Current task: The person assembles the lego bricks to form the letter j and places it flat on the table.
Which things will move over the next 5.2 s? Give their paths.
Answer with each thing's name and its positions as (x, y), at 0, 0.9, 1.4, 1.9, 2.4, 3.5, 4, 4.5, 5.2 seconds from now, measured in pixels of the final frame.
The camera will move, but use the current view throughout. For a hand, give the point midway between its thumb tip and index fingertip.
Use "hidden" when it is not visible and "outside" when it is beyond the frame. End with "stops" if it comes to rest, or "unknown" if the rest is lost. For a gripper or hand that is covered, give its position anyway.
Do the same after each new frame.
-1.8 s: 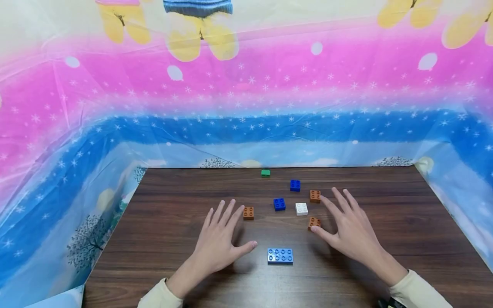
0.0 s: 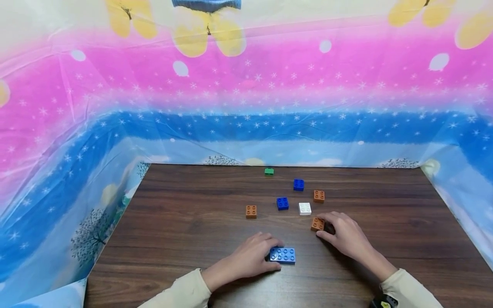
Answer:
light blue 2x4 brick: (282, 255) (279, 243) (277, 237) stops
orange 2x2 brick: (317, 224) (318, 224) (313, 225) (298, 227) (293, 230) stops
left hand: (276, 251) (271, 239) (271, 232) stops
right hand: (309, 221) (309, 220) (304, 221) (291, 223) (283, 227) (281, 228) (281, 229) (281, 228) (276, 230)

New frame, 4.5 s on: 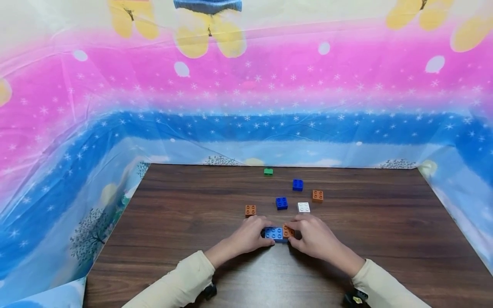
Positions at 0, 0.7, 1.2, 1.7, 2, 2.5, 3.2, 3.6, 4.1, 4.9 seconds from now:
orange 2x2 brick: (250, 210) (250, 210) (250, 210) (250, 210) (250, 210) (251, 210) (250, 210) (252, 215) (258, 222) (264, 231)
left hand: (270, 230) (270, 231) (267, 223) (250, 207) (250, 207) (250, 208) (249, 208) (251, 212) (258, 221) (264, 228)

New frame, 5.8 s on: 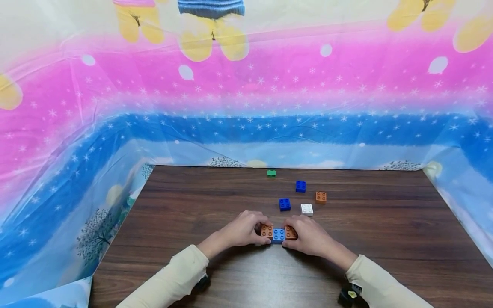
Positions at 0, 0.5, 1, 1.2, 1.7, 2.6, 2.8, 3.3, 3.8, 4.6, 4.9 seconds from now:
left hand: (266, 230) (266, 231) (269, 231) (274, 230) (283, 231) stops
right hand: (276, 233) (277, 233) (276, 231) (280, 229) (294, 222) (300, 206) (299, 206) (297, 207) stops

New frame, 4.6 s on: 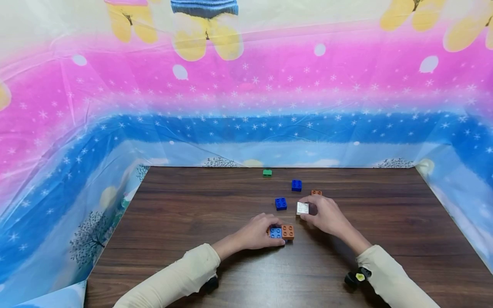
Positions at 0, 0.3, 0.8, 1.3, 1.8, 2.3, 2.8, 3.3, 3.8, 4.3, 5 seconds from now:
white 2x2 brick: (303, 209) (301, 210) (297, 213) (292, 221) (289, 226) stops
right hand: (293, 206) (291, 207) (286, 211) (282, 219) (279, 223) (279, 224) (279, 225) (279, 226) (279, 226) (280, 226) (283, 218)

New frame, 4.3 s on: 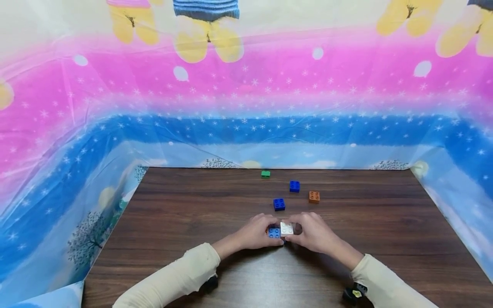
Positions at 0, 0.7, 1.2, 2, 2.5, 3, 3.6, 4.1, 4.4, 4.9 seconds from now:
orange 2x2 brick: (314, 197) (314, 197) (314, 197) (314, 196) (314, 196) (314, 196) (309, 196) (301, 201) (298, 205) (292, 214)
right hand: (278, 226) (281, 218) (298, 201) (306, 193) (305, 194) (305, 194) (299, 194) (291, 199) (288, 204) (282, 212)

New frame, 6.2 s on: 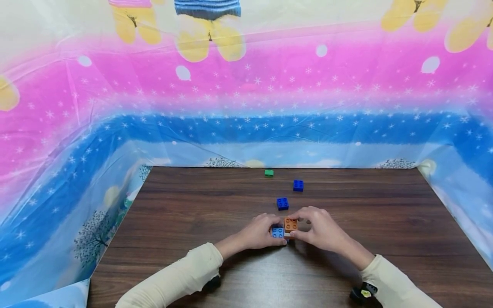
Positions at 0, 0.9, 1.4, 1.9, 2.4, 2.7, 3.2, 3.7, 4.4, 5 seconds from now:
right hand: (282, 223) (282, 224) (281, 221) (285, 208) (291, 194) (292, 187) (289, 184) stops

